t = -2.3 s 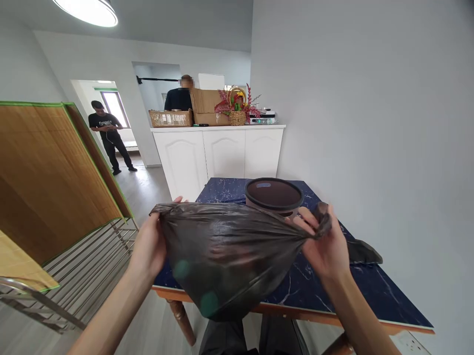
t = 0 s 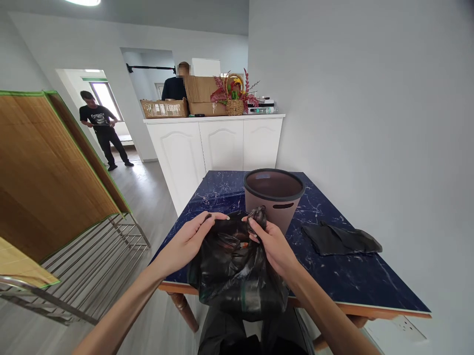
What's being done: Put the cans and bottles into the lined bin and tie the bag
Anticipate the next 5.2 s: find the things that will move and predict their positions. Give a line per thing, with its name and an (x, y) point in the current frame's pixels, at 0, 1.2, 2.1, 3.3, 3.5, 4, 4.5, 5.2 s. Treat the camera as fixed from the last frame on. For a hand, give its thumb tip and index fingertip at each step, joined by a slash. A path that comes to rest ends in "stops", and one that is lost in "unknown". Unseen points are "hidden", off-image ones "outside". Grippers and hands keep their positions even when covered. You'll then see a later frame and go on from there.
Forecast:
black trash bag filled with bottles and cans: (237, 271) (241, 275) (241, 283) (231, 278) (232, 274) (237, 275) (241, 279) (371, 229)
left hand: (217, 218)/(228, 221) (239, 248)/(249, 245) (218, 248)/(221, 251) (221, 225)/(223, 230) (220, 227)/(221, 232) (222, 228)/(222, 235) (228, 233)/(232, 243) (229, 222)/(230, 233)

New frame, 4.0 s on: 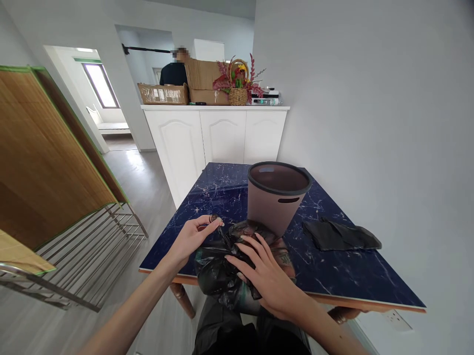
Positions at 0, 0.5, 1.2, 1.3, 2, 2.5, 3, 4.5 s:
black trash bag filled with bottles and cans: (238, 268) (243, 272) (378, 225) (368, 210) (328, 197) (325, 200) stops
black bin liner: (341, 236) (341, 236) (341, 236) (341, 236) (341, 236) (341, 236) (335, 227) (286, 249)
left hand: (224, 220)/(224, 227) (231, 226)/(234, 236) (230, 215)/(231, 226) (230, 216)/(229, 227) (232, 220)/(231, 230) (232, 222)/(231, 231) (233, 223)/(231, 231) (245, 256)/(234, 277)
right hand: (257, 279)/(227, 258) (274, 295)/(260, 283) (383, 193)/(377, 198) (369, 180)/(366, 185) (322, 180)/(316, 181) (328, 207)/(334, 192) (322, 249)/(321, 246) (318, 247)/(310, 251)

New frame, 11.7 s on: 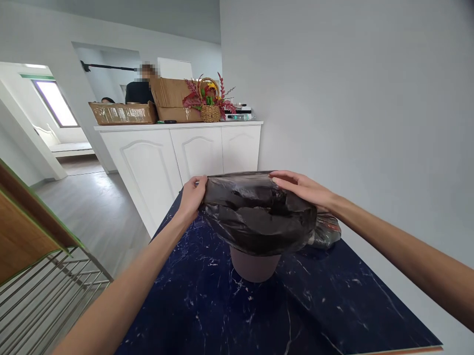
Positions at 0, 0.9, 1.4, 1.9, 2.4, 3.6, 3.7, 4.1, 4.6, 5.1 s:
black bin liner: (258, 212) (259, 225) (266, 229) (353, 258) (385, 249) stops
mauve plastic bin with dark rim: (256, 251) (258, 244) (265, 249) (340, 277) (358, 265) stops
left hand: (209, 175)/(211, 182) (244, 246)/(219, 199) (228, 267)/(220, 237) (218, 274)/(216, 252) (215, 286)/(217, 263) (209, 295)/(208, 275) (209, 295)/(208, 275) (210, 296)/(208, 276) (209, 295)/(208, 276) (212, 298)/(214, 276)

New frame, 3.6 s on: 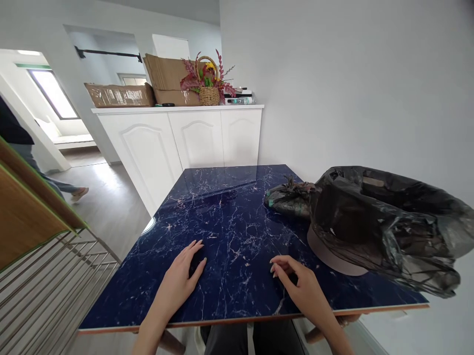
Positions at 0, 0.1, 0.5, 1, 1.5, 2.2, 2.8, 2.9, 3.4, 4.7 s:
black trash bag filled with bottles and cans: (290, 199) (290, 199) (290, 199) (290, 199) (290, 199) (290, 199) (290, 199) (291, 198) (291, 199) (242, 214)
left hand: (204, 261)/(204, 245) (204, 261)/(204, 245) (205, 262)/(204, 246) (205, 261)/(204, 246) (208, 264)/(210, 247) (212, 217)/(210, 207) (210, 218)/(210, 208) (211, 218)/(210, 208) (210, 218)/(210, 209) (225, 227)/(226, 213)
right hand: (276, 266)/(270, 265) (276, 266)/(270, 265) (275, 267)/(270, 266) (275, 267)/(270, 266) (264, 258)/(260, 260) (247, 215)/(243, 216) (261, 201)/(260, 193) (263, 200)/(267, 190) (263, 208)/(261, 201) (227, 232)/(221, 223)

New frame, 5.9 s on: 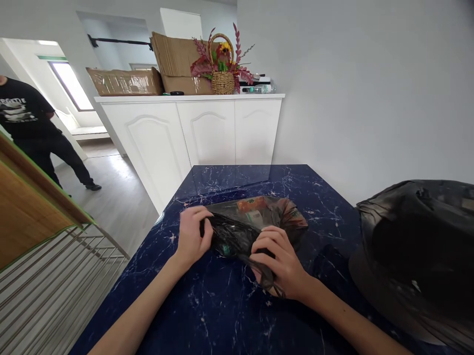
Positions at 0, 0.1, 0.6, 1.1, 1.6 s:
clear plastic bottle with teal cap: hidden hidden (234, 230) (236, 233) (219, 218)
left hand: (209, 222)/(210, 216) (221, 232)/(225, 230) (222, 229)/(214, 241) (228, 236)/(221, 228) (197, 208)/(196, 205)
right hand: (256, 263)/(250, 264) (253, 268)/(251, 273) (259, 282)/(247, 271) (263, 245)/(255, 248) (263, 242)/(257, 246)

